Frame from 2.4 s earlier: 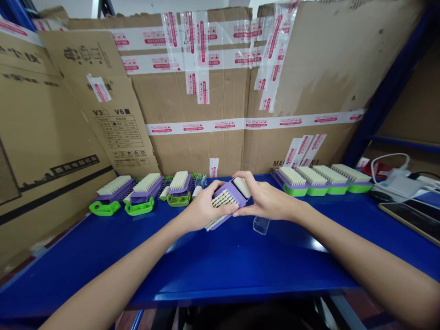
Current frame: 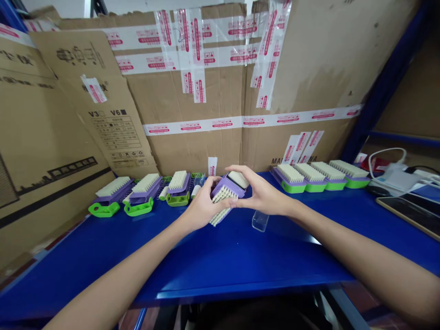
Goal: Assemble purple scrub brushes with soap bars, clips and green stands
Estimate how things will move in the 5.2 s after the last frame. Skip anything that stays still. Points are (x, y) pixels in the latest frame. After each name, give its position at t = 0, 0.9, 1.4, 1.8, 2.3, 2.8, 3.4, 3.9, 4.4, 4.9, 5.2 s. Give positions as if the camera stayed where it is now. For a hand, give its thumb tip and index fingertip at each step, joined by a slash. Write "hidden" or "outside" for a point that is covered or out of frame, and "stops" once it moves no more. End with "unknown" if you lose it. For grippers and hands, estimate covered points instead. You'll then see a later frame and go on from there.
left hand: (236, 200)/(225, 182) (241, 197)/(229, 183) (240, 193)/(230, 184) (240, 192)/(230, 184) (238, 188)/(230, 184) (239, 196)/(229, 183) (238, 199)/(228, 182) (237, 204)/(227, 182) (237, 201)/(227, 182) stops
right hand: (230, 205)/(226, 170) (239, 177)/(232, 171) (242, 173)/(233, 170) (243, 174)/(232, 169) (241, 174)/(231, 169) (239, 173)/(236, 170) (242, 169)/(247, 165) (241, 172)/(243, 170) (240, 174)/(241, 171) stops

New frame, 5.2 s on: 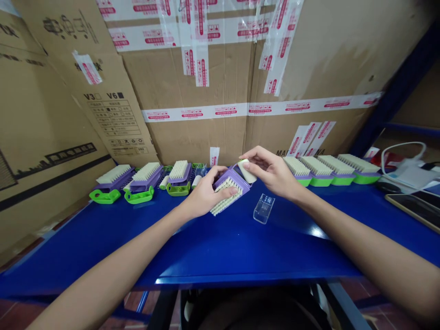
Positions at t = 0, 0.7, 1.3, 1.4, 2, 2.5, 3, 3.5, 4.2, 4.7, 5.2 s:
left hand: (239, 190)/(231, 173) (238, 188)/(230, 172) (231, 178)/(232, 174) (231, 176)/(233, 177) (232, 180)/(230, 173) (239, 191)/(231, 174) (241, 193)/(229, 173) (243, 197)/(231, 175) (238, 195)/(228, 176) (239, 197)/(228, 175) (236, 188)/(224, 169)
right hand: (243, 164)/(242, 162) (243, 165)/(240, 162) (242, 163)/(241, 165) (241, 163)/(242, 166) (233, 177)/(238, 166) (235, 176)/(239, 166) (234, 176)/(235, 169) (239, 171)/(237, 177) (237, 173)/(235, 177) (235, 179)/(231, 175) (237, 175)/(240, 169)

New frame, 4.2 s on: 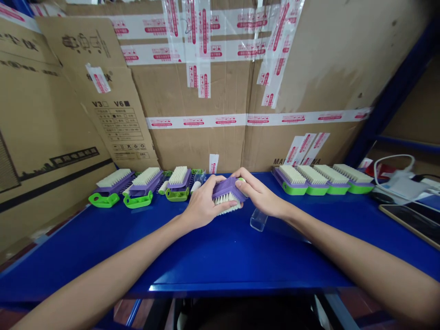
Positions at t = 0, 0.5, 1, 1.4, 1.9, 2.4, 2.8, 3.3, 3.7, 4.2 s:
purple scrub brush: (228, 193) (227, 194) (225, 195) (226, 194) (228, 199) (225, 199) (223, 200) (227, 203) (230, 203) (231, 200)
white soap bar: (241, 182) (240, 185) (239, 177) (236, 179) (235, 180) (228, 176) (228, 177) (228, 181) (226, 185) (228, 179)
left hand: (236, 202)/(227, 183) (237, 204)/(227, 183) (234, 195)/(223, 176) (235, 201)/(224, 176) (235, 204)/(228, 170) (226, 189)/(224, 165) (220, 186)/(220, 170) (219, 186)/(221, 171) (223, 186)/(223, 176) (224, 181)/(223, 177)
right hand: (235, 181)/(234, 184) (233, 186)/(230, 182) (235, 182)/(239, 177) (238, 182)/(234, 181) (236, 186)/(231, 178) (234, 187)/(226, 172) (231, 186)/(230, 179) (234, 189)/(228, 178) (234, 191)/(225, 179) (234, 185)/(230, 178)

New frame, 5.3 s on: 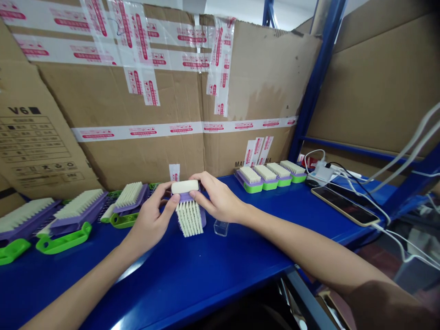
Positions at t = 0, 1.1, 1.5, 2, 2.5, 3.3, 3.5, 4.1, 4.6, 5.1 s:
white soap bar: (185, 187) (185, 188) (185, 188) (185, 188) (186, 189) (185, 189) (186, 188) (185, 188) (185, 191) (188, 208)
left hand: (179, 194)/(181, 186) (179, 195)/(182, 186) (179, 196)/(182, 188) (179, 195)/(182, 187) (179, 196)/(179, 184) (179, 196)/(177, 184) (179, 196)/(177, 186) (179, 197)/(177, 184) (192, 216)/(182, 189) (195, 221)/(186, 198)
right hand: (191, 194)/(189, 186) (191, 191)/(191, 187) (191, 192)/(190, 187) (192, 193)/(189, 188) (192, 194)/(187, 188) (191, 193)/(187, 187) (191, 194)/(187, 188) (193, 195)/(189, 183) (192, 199)/(189, 187) (190, 220)/(186, 204)

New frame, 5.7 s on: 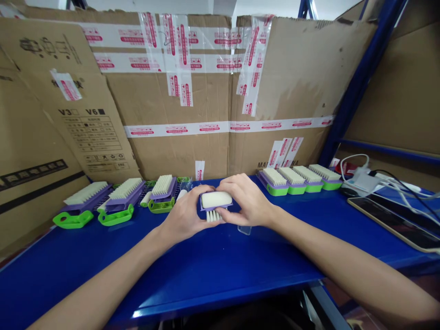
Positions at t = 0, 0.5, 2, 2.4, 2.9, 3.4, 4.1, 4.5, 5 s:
purple scrub brush: (214, 209) (210, 190) (209, 192) (203, 190) (209, 192) (213, 197) stops
white soap bar: (216, 199) (217, 209) (212, 192) (200, 175) (208, 177) stops
clear plastic clip cover: (245, 229) (245, 229) (245, 229) (245, 229) (245, 229) hidden hidden (235, 200) (235, 186)
left hand: (222, 217)/(212, 190) (209, 205)/(211, 199) (210, 200)/(206, 182) (211, 196)/(193, 173) (214, 199)/(201, 176) (215, 201)/(206, 182) (216, 201)/(208, 182) (216, 201)/(206, 181) (214, 198)/(204, 178)
right hand: (216, 211)/(215, 194) (216, 224)/(215, 191) (225, 186)/(227, 190) (222, 202)/(231, 204) (223, 201)/(231, 200) (224, 206)/(233, 198) (232, 208)/(230, 193) (228, 209)/(230, 195) (227, 197)/(224, 183)

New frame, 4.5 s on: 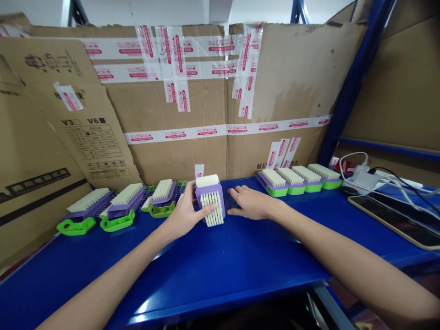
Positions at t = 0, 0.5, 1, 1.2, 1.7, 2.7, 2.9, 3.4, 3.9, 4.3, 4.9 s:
purple scrub brush: (211, 203) (211, 202) (210, 204) (211, 204) (211, 206) (215, 208) stops
clear plastic clip cover: (232, 203) (231, 190) (232, 172) (231, 169) (231, 166) (231, 164) (243, 161) (251, 156) (244, 161) (239, 161) (222, 160)
left hand: (215, 204)/(206, 184) (213, 201)/(204, 182) (213, 200)/(204, 183) (215, 202)/(206, 184) (215, 203)/(207, 183) (216, 205)/(210, 184) (215, 204)/(210, 185) (214, 202)/(208, 185) (214, 202)/(210, 184) (215, 202)/(211, 183) (214, 202)/(213, 179)
right hand: (228, 211)/(230, 197) (227, 200)/(224, 186) (224, 186)/(225, 168) (224, 185)/(224, 167) (221, 189)/(224, 159) (220, 187)/(232, 151) (222, 185)/(235, 155) (221, 182)/(243, 159) (225, 176)/(232, 163) (230, 177)/(233, 162) (223, 183)/(222, 167)

